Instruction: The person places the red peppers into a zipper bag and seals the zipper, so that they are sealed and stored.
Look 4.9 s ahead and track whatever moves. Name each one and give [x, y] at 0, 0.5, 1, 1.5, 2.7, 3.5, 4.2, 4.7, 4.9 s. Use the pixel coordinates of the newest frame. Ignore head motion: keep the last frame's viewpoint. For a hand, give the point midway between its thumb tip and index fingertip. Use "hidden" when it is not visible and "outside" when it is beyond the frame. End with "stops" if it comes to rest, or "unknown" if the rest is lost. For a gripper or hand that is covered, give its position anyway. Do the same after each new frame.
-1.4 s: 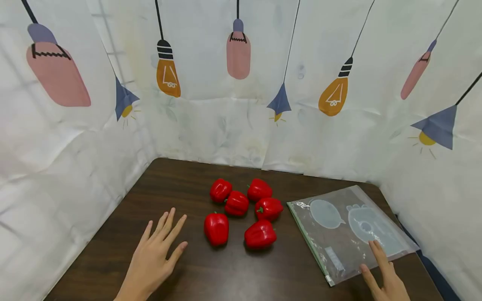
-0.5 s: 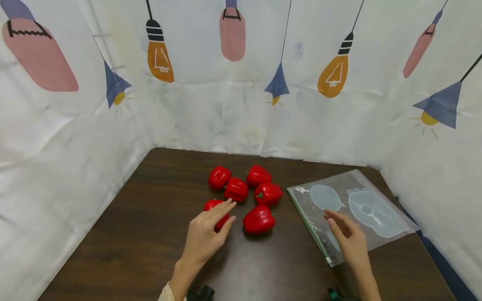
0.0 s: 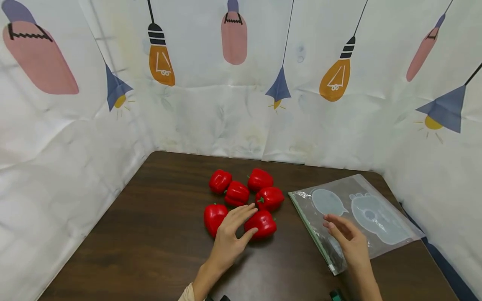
red bell pepper: [261, 224] [261, 224] [261, 224] [261, 226] [280, 226] [302, 217] [306, 222] stops
left hand: [251, 222] [256, 228] [253, 228] [253, 229] [272, 227] [294, 216] [299, 222] [301, 224] [303, 223]
right hand: [324, 222] [317, 228] [311, 234] [309, 238] [319, 234] [321, 232] [324, 229] stops

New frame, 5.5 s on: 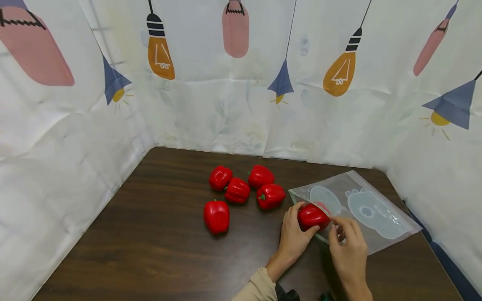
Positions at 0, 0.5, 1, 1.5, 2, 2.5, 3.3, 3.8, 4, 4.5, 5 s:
red bell pepper: [314, 217] [316, 219] [317, 217] [315, 213] [315, 212] [319, 211] [331, 208] stops
left hand: [306, 216] [306, 218] [308, 219] [304, 216] [301, 216] [305, 221] [306, 221] [292, 213] [282, 204] [268, 193] [267, 194]
right hand: [328, 226] [325, 226] [321, 228] [320, 228] [316, 229] [314, 229] [316, 228] stops

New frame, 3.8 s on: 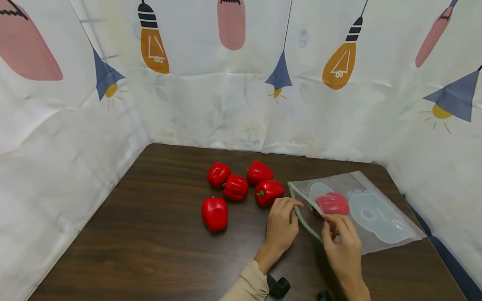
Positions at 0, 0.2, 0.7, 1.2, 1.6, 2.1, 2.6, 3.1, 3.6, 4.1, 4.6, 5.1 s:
red bell pepper: [270, 192] [270, 192] [270, 192] [270, 192] [273, 192] [281, 193] [288, 199] [299, 211] [305, 216] [307, 213] [308, 213] [312, 212]
left hand: [291, 210] [281, 201] [266, 190] [266, 191] [264, 191] [272, 193] [281, 198] [291, 207] [296, 211] [289, 213] [296, 215] [302, 215]

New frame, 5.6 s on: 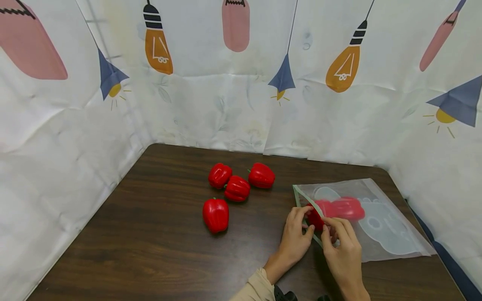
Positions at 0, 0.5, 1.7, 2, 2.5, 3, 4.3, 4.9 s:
left hand: [309, 219] [311, 223] [303, 217] [290, 207] [267, 193] [254, 187] [240, 188] [237, 188]

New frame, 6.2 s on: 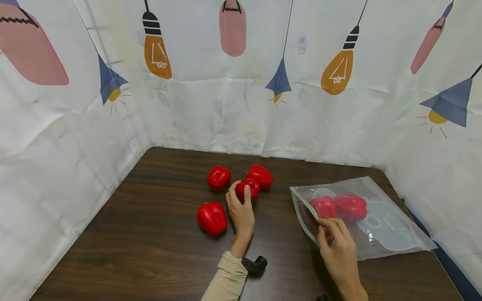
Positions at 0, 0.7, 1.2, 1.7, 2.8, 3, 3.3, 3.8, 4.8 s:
red bell pepper: [322, 209] [322, 209] [322, 209] [322, 209] [322, 209] [328, 208] [329, 207] [331, 206] [327, 200]
red bell pepper: [248, 190] [259, 194] [274, 198] [290, 209] [305, 216] [307, 217] [310, 220] [310, 218] [313, 211]
left hand: [237, 184] [245, 187] [264, 191] [286, 206] [300, 218] [300, 225] [302, 232] [302, 228] [302, 223]

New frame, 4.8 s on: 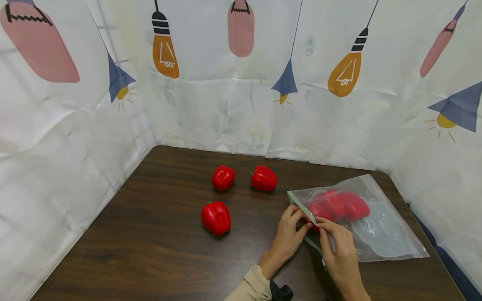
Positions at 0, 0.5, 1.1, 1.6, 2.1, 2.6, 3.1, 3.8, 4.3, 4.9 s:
red bell pepper: [355, 207] [362, 206] [365, 207] [367, 207] [367, 207] [371, 208] stops
red bell pepper: [333, 202] [340, 202] [342, 203] [344, 201] [344, 201] [348, 199] stops
red bell pepper: [318, 213] [324, 212] [324, 213] [325, 212] [326, 210] [329, 205] stops
left hand: [307, 225] [309, 225] [306, 227] [305, 229] [309, 230] [312, 227] [317, 222] [305, 231] [269, 215] [229, 203]

